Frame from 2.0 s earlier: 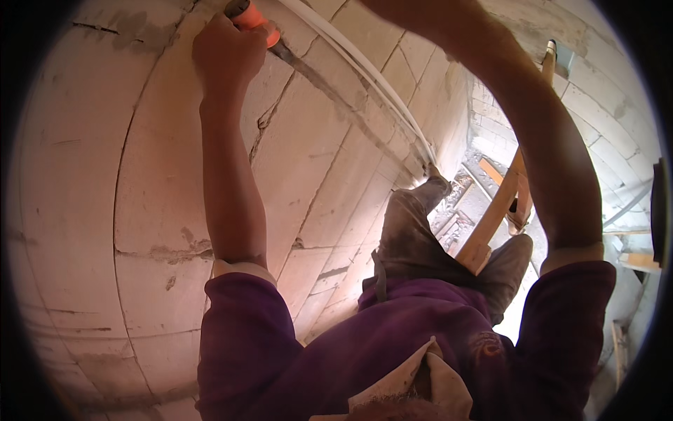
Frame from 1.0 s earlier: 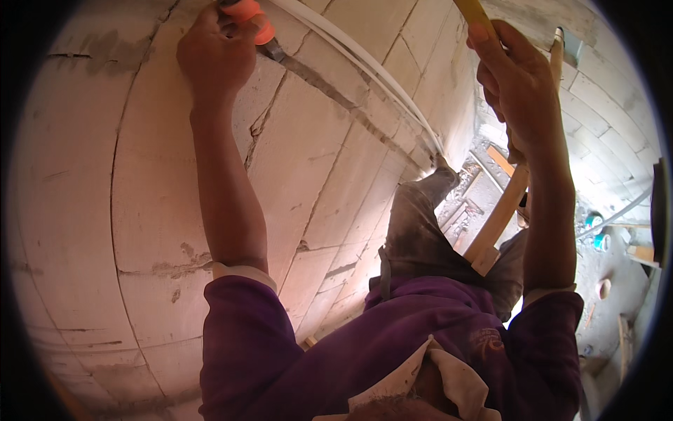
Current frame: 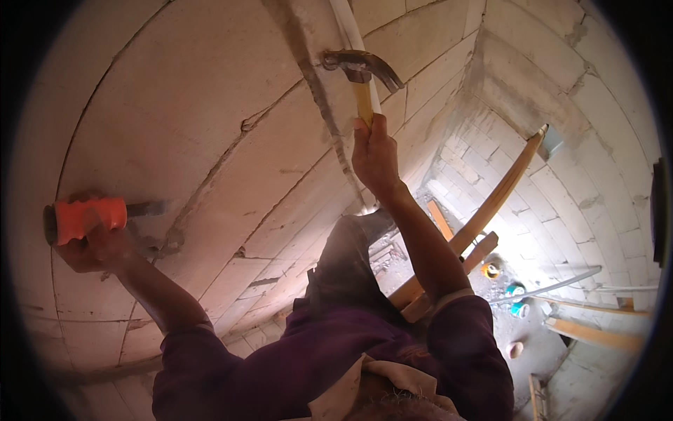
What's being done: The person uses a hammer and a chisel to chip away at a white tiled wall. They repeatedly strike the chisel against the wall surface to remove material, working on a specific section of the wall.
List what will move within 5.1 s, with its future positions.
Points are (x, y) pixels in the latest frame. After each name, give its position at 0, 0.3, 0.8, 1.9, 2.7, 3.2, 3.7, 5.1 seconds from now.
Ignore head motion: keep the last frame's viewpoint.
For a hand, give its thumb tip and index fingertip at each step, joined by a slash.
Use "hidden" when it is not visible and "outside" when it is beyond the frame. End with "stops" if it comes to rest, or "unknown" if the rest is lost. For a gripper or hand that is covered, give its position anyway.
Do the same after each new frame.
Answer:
chisel with orange grip: (99, 217) (94, 230) (91, 231) (92, 232) (88, 239) (86, 229) (85, 237) (85, 235)
claw hammer with yellow handle: (363, 98) (431, 118) (353, 102) (358, 104) (412, 128) (359, 111) (418, 116) (362, 106)
left hand: (87, 208)/(72, 203) (83, 228)/(70, 216) (78, 230)/(63, 216) (77, 229)/(62, 211) (77, 239)/(61, 217) (70, 228)/(58, 212) (71, 233)/(59, 215) (66, 235)/(57, 214)
right hand: (356, 125)/(365, 119) (380, 125)/(390, 125) (351, 128)/(361, 126) (358, 128)/(366, 122) (386, 138)/(390, 135) (366, 135)/(376, 136) (383, 135)/(391, 134) (358, 125)/(369, 126)

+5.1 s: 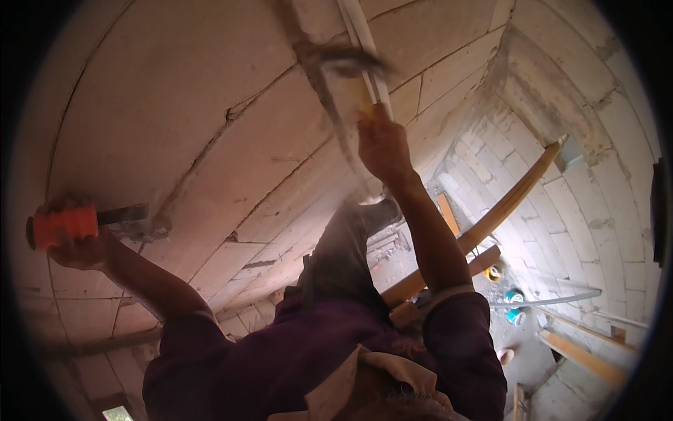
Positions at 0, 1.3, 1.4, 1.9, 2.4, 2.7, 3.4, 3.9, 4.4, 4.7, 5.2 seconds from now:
chisel with orange grip: (77, 223) (76, 236) (76, 233) (79, 208) outside (281, 0) outside outside (280, 0) (284, 1) (290, 13)
claw hammer with yellow handle: (364, 95) (398, 105) (404, 110) (362, 102) (448, 150) (444, 151) (440, 46) (466, 79) (492, 121) (507, 151) (517, 184)
left hand: (59, 225)/(51, 204) (59, 241)/(50, 216) (63, 238)/(51, 214) (66, 210)/(53, 194) outside outside (296, 3)/outside outside (290, 1)/outside (295, 9)/outside (314, 16)/outside
right hand: (357, 115)/(370, 117) (379, 123)/(385, 128) (374, 123)/(381, 125) (366, 125)/(372, 128) (435, 167)/(427, 184) (429, 172)/(422, 187) (435, 83)/(434, 110) outside outside outside outside/(463, 24)

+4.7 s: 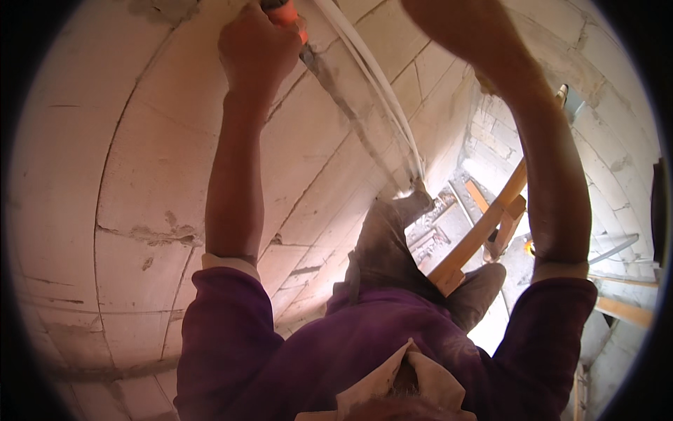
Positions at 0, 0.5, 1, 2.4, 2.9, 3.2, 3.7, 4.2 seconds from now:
chisel with orange grip: (289, 20) (297, 28) (280, 16) (278, 7) (284, 13) (290, 19) (220, 22) (108, 215)
claw hammer with yellow handle: (484, 82) (504, 108) (521, 133) (508, 84) (461, 69) (440, 64) (413, 59) (389, 77)
left hand: (300, 25)/(272, 20) (316, 27)/(297, 14) (286, 8)/outside (284, 5)/outside (293, 8)/outside (296, 11)/outside (204, 24)/(179, 4) (85, 223)/(70, 203)
right hand: outside outside/(423, 4) (493, 5)/(481, 35) outside outside/(411, 1) outside (418, 80)/(422, 104) (372, 91)/(381, 92)

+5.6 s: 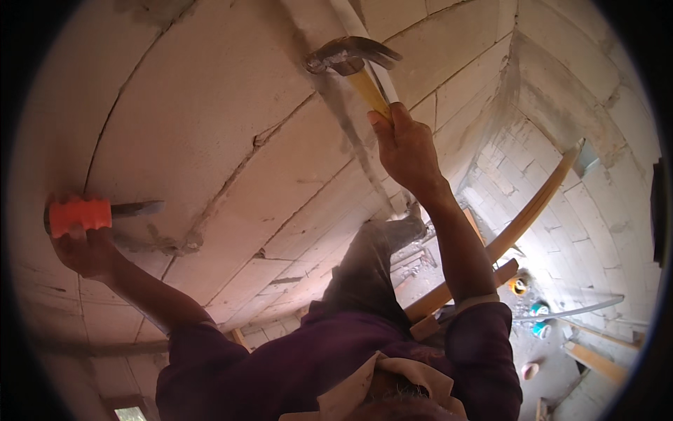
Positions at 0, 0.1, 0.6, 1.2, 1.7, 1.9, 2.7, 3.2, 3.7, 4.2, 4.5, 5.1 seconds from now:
chisel with orange grip: (95, 214) (94, 203) (214, 79) (286, 15) (290, 31) (305, 32) (319, 55) (323, 52) (321, 47) (326, 47) (320, 48) (321, 43)
claw hammer with yellow handle: (369, 92) (379, 88) (441, 131) (451, 140) (443, 98) (433, 64) (472, 103) (456, 86) (435, 66) (429, 65) hidden hidden
left hand: (71, 223)/(57, 197) (73, 213)/(57, 188) (193, 76)/(175, 39) (296, 11)/outside (299, 20)/outside (306, 27)/(283, 2) (331, 55)/(317, 23) (335, 51)/(317, 21) (331, 51)/(304, 26) (333, 52)/(308, 29) (327, 51)/(303, 35) (331, 50)/(302, 32)
right hand: (373, 115)/(386, 119) (375, 110)/(386, 116) (440, 155)/(441, 172) (448, 158)/(447, 179) (433, 52)/(455, 87) (437, 58)/(446, 94) (462, 121)/(460, 142) (458, 94)/(475, 115) (436, 70)/(454, 99) (442, 76)/(457, 94) (480, 19)/(479, 55) (442, 40)/(452, 73)

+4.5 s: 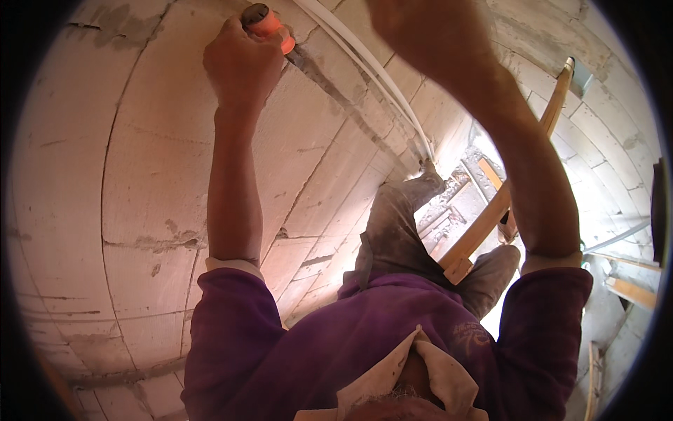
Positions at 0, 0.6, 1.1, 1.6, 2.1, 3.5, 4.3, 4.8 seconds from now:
chisel with orange grip: (273, 32) (273, 28) (270, 30) (274, 45) (277, 39) (279, 40) (291, 46) (258, 66)
claw hammer with yellow handle: hidden hidden hidden (455, 31) (435, 31) hidden hidden (462, 55)
left hand: (280, 32)/(256, 27) (283, 30)/(255, 25) (282, 26)/(249, 11) (286, 44)/(257, 27) (288, 41)/(262, 28) (284, 41)/(264, 36) (303, 49)/(276, 40) (252, 66)/(232, 55)
right hand: outside outside/(380, 5) outside/(483, 35) (447, 37)/(458, 70) (425, 30)/(436, 62) outside (397, 7)/(414, 29) (459, 68)/(462, 102)

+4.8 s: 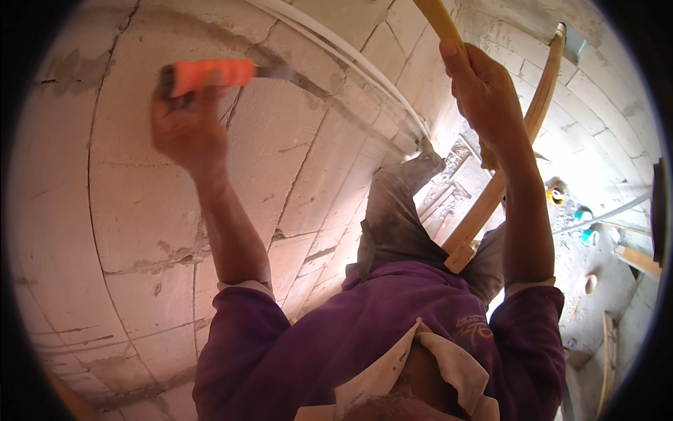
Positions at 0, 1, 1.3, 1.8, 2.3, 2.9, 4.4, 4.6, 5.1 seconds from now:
chisel with orange grip: (219, 74) (120, 257) (118, 257) (118, 264) (120, 261) (119, 258) (121, 271) (118, 262) (119, 273)
claw hammer with yellow handle: (444, 28) (378, 81) (362, 87) (410, 81) (353, 79) (352, 86) (400, 70) (360, 88) (394, 92)
left hand: (212, 75)/(191, 67) (100, 247)/(90, 246) (97, 248)/(88, 251) (103, 268)/(86, 260) (95, 260)/(85, 254) (107, 254)/(90, 251) (100, 267)/(92, 264) (101, 259)/(91, 259) (98, 269)/(92, 264)
right hand: (442, 44)/(450, 80) (372, 101)/(380, 98) (366, 103)/(376, 102) (374, 94)/(383, 96) (360, 95)/(368, 90) (355, 98)/(366, 93) (382, 93)/(391, 95) (368, 99)/(378, 98) (370, 107)/(384, 106)

